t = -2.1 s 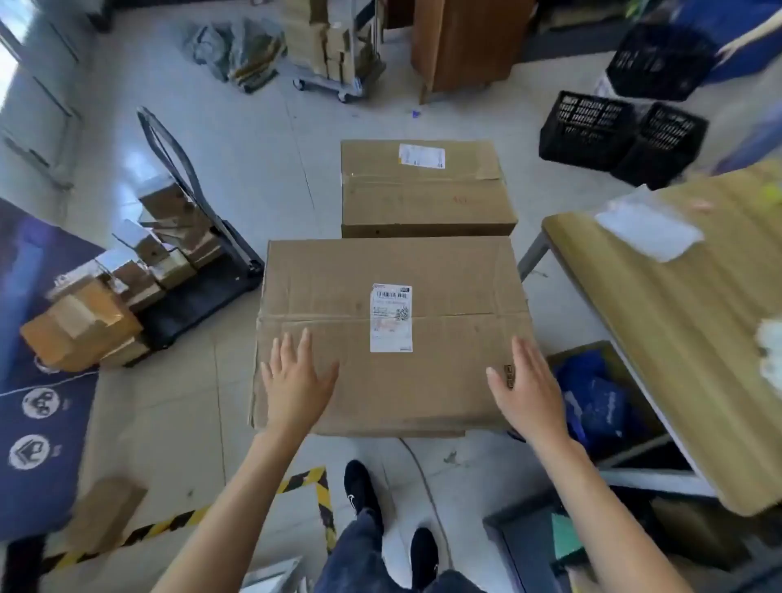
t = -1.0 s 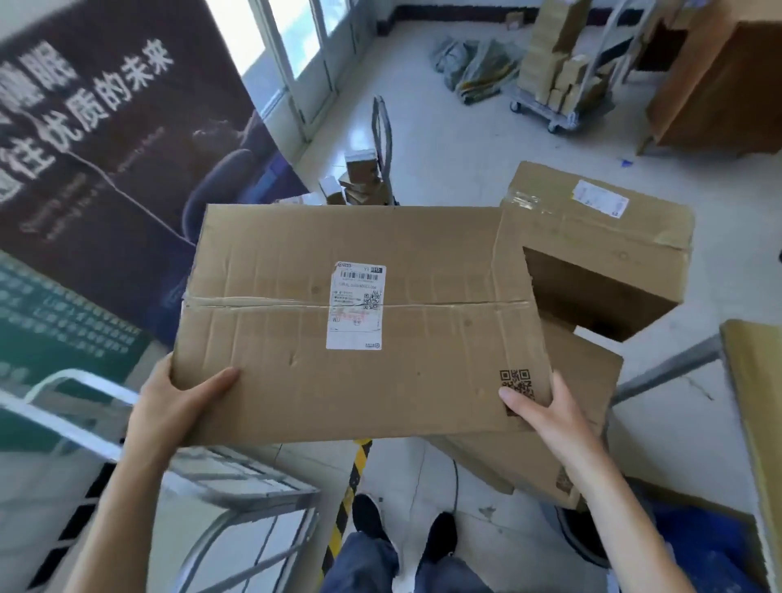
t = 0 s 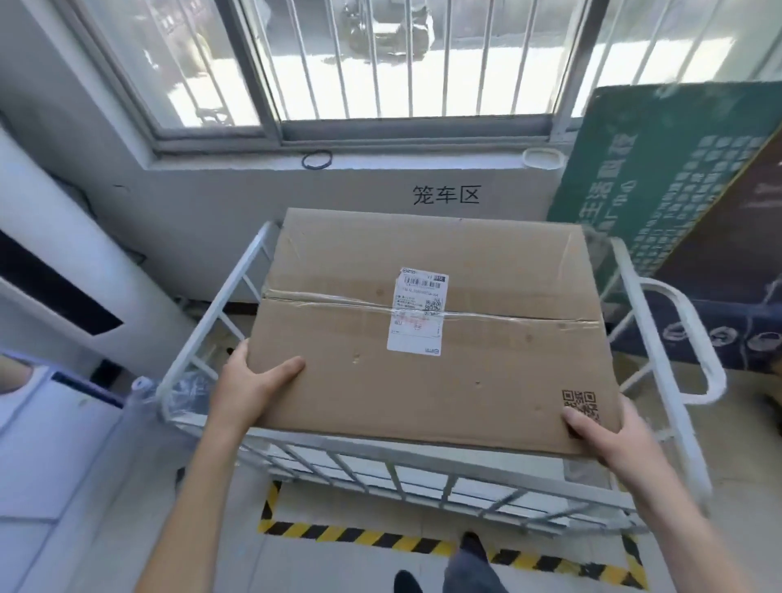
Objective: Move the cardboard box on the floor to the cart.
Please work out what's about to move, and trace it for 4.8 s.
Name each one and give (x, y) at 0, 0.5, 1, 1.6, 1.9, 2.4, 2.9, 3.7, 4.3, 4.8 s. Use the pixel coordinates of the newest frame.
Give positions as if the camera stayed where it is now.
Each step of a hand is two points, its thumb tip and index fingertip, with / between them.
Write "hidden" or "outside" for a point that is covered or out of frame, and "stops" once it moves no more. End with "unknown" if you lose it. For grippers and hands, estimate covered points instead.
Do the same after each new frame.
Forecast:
large cardboard box with red-stamped label: (428, 324) (381, 321) (366, 372) (363, 397) (361, 375) (352, 331) stops
left hand: (299, 358)/(273, 342) (297, 333)/(278, 331) (314, 381)/(297, 380) (326, 441)/(340, 407) (326, 409)/(334, 385) (316, 360)/(322, 348) (327, 350)/(329, 336) (551, 421)/(567, 386) outside outside
right hand: (562, 413)/(584, 391) (453, 350)/(474, 346) (416, 390)/(428, 390) (400, 439)/(398, 410) (399, 411)/(389, 388) (380, 365)/(381, 352) (369, 359)/(378, 344) (582, 477)/(634, 466) outside outside

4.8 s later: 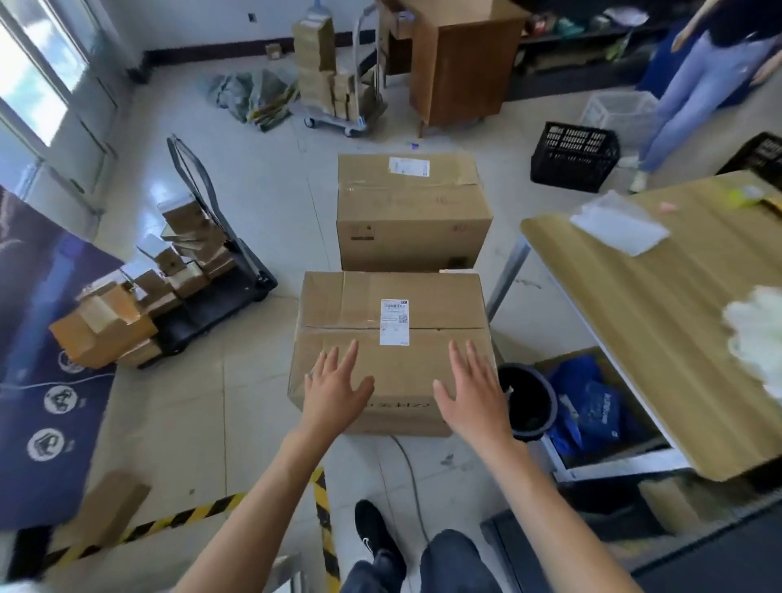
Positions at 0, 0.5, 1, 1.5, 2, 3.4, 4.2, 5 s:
large cardboard box with dark taped seam: (393, 342) (393, 342) (393, 344) (263, 352) outside outside outside outside
left hand: (370, 374)/(351, 339) (329, 359)/(296, 336) (328, 359)/(299, 359) (192, 426)/(140, 473) outside outside outside outside
right hand: (437, 377)/(457, 337) (466, 363)/(486, 340) (466, 365)/(485, 357) (357, 308)/(370, 291) outside/(104, 531) outside outside outside

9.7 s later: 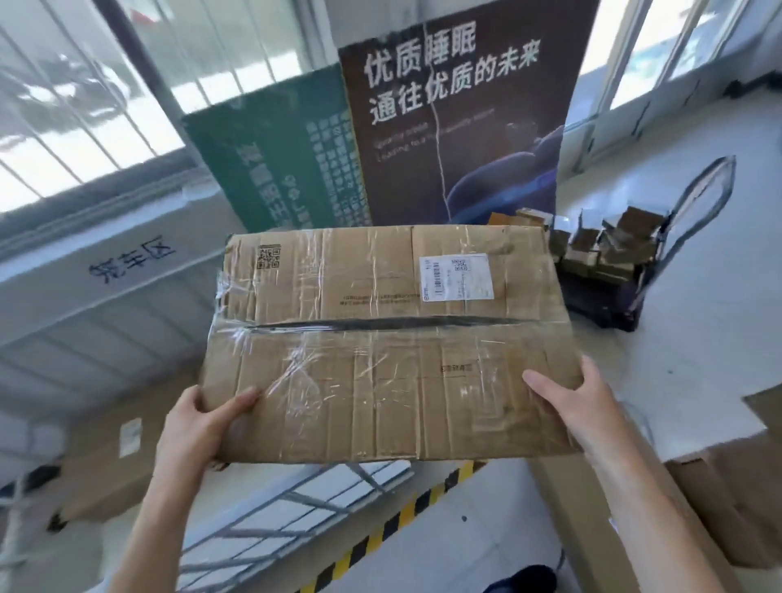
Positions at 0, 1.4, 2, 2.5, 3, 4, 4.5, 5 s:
worn, heavily taped cardboard box: (391, 340) (214, 495) (213, 533) (164, 557) (207, 484) stops
left hand: (254, 389)/(228, 398) (98, 541)/(84, 552) (130, 571)/(104, 555) (113, 568)/(83, 557) (127, 534)/(111, 523) (285, 398)/(294, 365) (521, 561)/(546, 508) (603, 559)/(608, 515)
right hand: (524, 371)/(557, 358) (229, 457)/(255, 446) (222, 510)/(229, 469) (180, 526)/(193, 488) (183, 487)/(180, 469) (308, 409)/(336, 384) (514, 583)/(568, 589) (600, 574)/(647, 585)

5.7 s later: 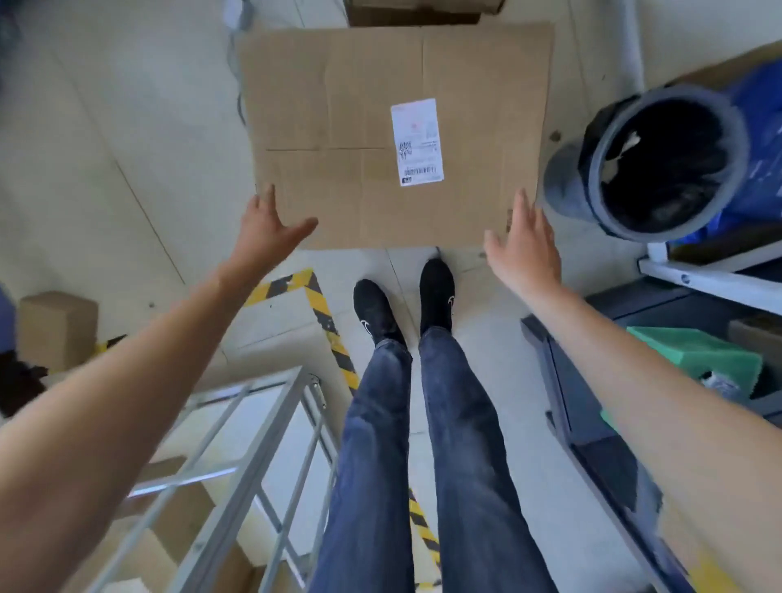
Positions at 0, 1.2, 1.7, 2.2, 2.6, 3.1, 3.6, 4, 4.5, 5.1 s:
flat cardboard box with white label: (397, 141) (223, 264) hidden outside outside outside outside (249, 570) (254, 560) (240, 552)
left hand: (315, 220)/(268, 188) outside unknown
right hand: (492, 229)/(527, 188) (467, 294)/(574, 173) unknown

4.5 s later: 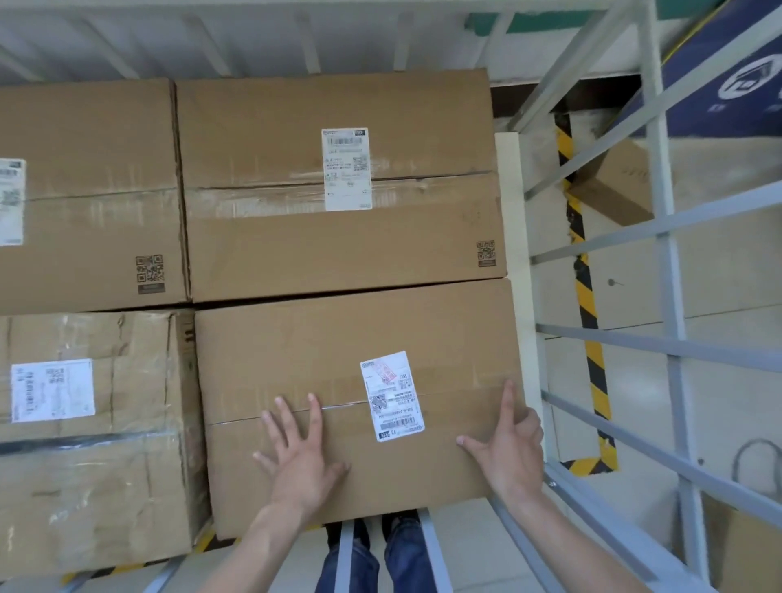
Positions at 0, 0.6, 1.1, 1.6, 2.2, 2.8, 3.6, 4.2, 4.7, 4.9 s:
flat cardboard box with white label: (360, 401) (376, 378) (376, 378) (376, 378) (376, 378) hidden hidden hidden hidden hidden
cardboard box with crossed brown tape: (748, 544) (748, 544) (748, 544) (748, 544) (748, 544) (748, 544) (725, 581) outside outside outside
left hand: (346, 460)/(298, 396) (405, 583)/(378, 432) unknown
right hand: (456, 434)/(517, 381) (579, 495)/(623, 389) unknown

